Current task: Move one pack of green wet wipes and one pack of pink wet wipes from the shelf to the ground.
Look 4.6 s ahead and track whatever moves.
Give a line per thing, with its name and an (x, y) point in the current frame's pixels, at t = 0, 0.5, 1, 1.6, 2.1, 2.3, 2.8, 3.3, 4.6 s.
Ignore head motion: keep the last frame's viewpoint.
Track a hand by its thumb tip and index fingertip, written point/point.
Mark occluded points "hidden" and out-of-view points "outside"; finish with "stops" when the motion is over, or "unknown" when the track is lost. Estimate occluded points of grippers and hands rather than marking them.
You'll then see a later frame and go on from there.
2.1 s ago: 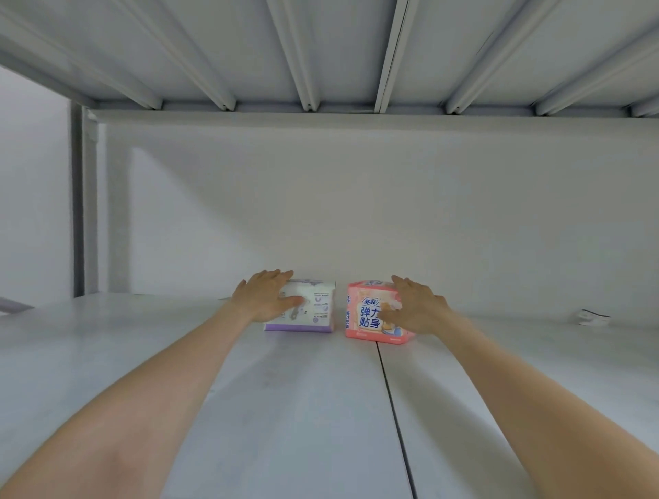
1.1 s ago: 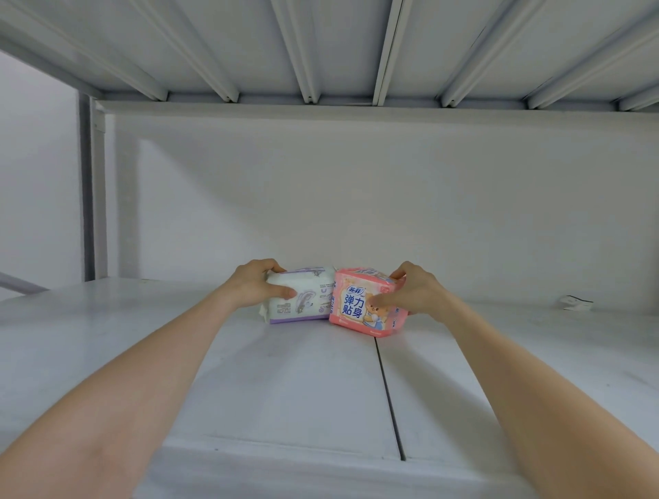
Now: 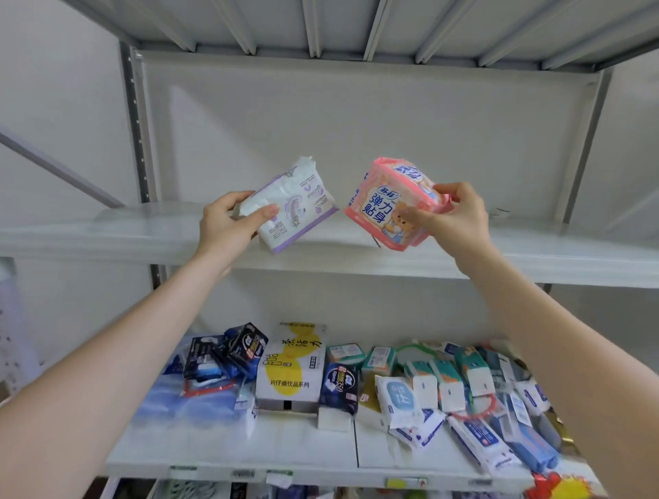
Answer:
pale green wipes pack with purple stripe: (289, 206) (302, 401) outside outside outside outside outside outside outside
pink wipes pack with cartoon bear: (396, 203) (464, 389) outside outside outside outside outside outside outside
left hand: (276, 207)/(262, 196) (287, 417)/(251, 370) outside outside outside outside outside outside outside
right hand: (398, 210)/(431, 189) (481, 424)/(512, 360) outside outside outside outside outside outside outside

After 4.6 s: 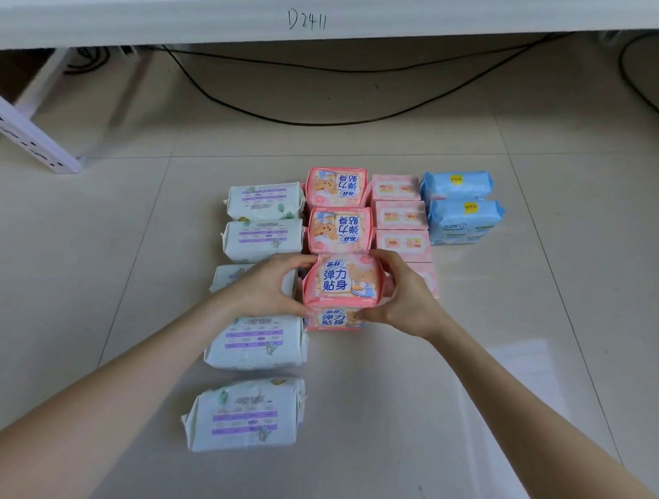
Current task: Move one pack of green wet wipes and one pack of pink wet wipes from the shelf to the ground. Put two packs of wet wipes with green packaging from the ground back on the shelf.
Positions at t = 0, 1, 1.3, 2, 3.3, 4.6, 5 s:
pale green wipes pack with purple stripe: (265, 202) (265, 202) (265, 202) (265, 202) (267, 194) outside hidden
pale green wipes pack with purple stripe: (264, 239) (264, 239) (264, 239) (264, 239) (262, 238) (94, 33) hidden
left hand: (312, 313)/(323, 257) (315, 314)/(312, 261) (302, 314)/(298, 271) (207, 273)/(211, 208) (248, 209)/(257, 171) outside unknown
right hand: (355, 317)/(370, 256) (352, 312)/(369, 262) (364, 322)/(371, 269) (313, 288)/(329, 211) (276, 255)/(287, 218) (103, 62)/outside unknown

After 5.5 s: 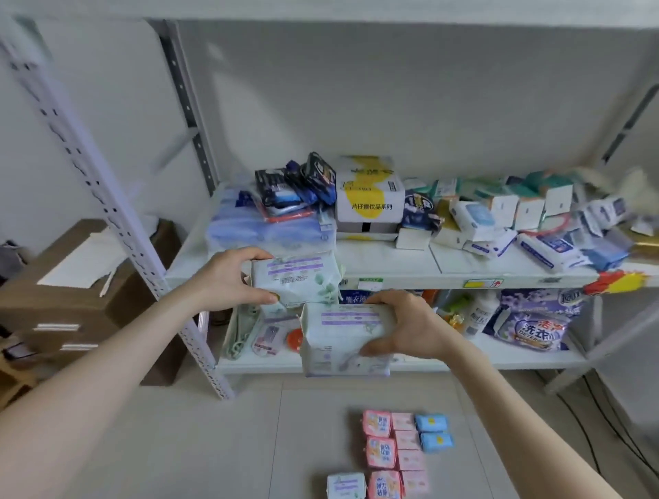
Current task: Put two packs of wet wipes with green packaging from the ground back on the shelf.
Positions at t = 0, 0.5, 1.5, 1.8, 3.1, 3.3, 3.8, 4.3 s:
pale green wipes pack with purple stripe: (297, 280) (234, 64) outside outside outside outside stops
pale green wipes pack with purple stripe: (347, 339) (317, 153) outside outside outside outside outside outside
left hand: (277, 300)/(275, 260) (196, 92)/(189, 33) outside outside outside outside outside outside
right hand: (360, 352)/(360, 306) (343, 177)/(345, 126) outside outside outside outside outside outside

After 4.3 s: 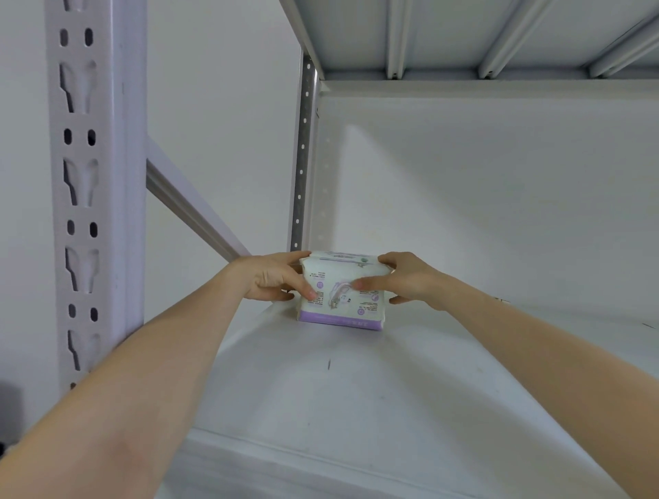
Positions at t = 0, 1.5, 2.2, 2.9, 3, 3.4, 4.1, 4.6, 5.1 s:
pale green wipes pack with purple stripe: (343, 293) (347, 479) stops

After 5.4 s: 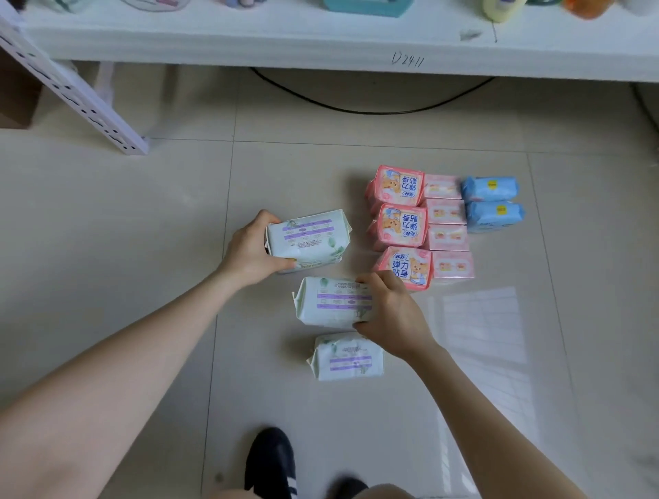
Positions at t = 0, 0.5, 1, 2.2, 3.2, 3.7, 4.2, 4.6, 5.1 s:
pale green wipes pack with purple stripe: (308, 240) (277, 76) hidden hidden hidden hidden hidden hidden hidden
pale green wipes pack with purple stripe: (336, 301) (375, 254) hidden hidden hidden hidden hidden hidden hidden
left hand: (295, 266)/(279, 232) (246, 175)/(209, 80) unknown
right hand: (359, 323)/(361, 282) (439, 308)/(437, 197) unknown

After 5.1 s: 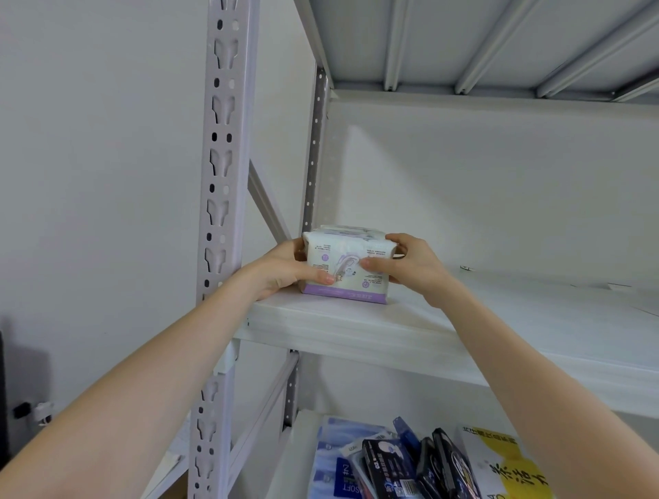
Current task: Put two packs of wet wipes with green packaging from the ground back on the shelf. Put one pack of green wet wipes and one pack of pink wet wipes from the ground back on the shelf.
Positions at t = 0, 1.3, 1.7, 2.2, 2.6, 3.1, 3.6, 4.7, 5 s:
left hand: (333, 284)/(331, 252) outside/(329, 478) outside unknown
right hand: (361, 263)/(384, 239) outside/(469, 470) outside unknown

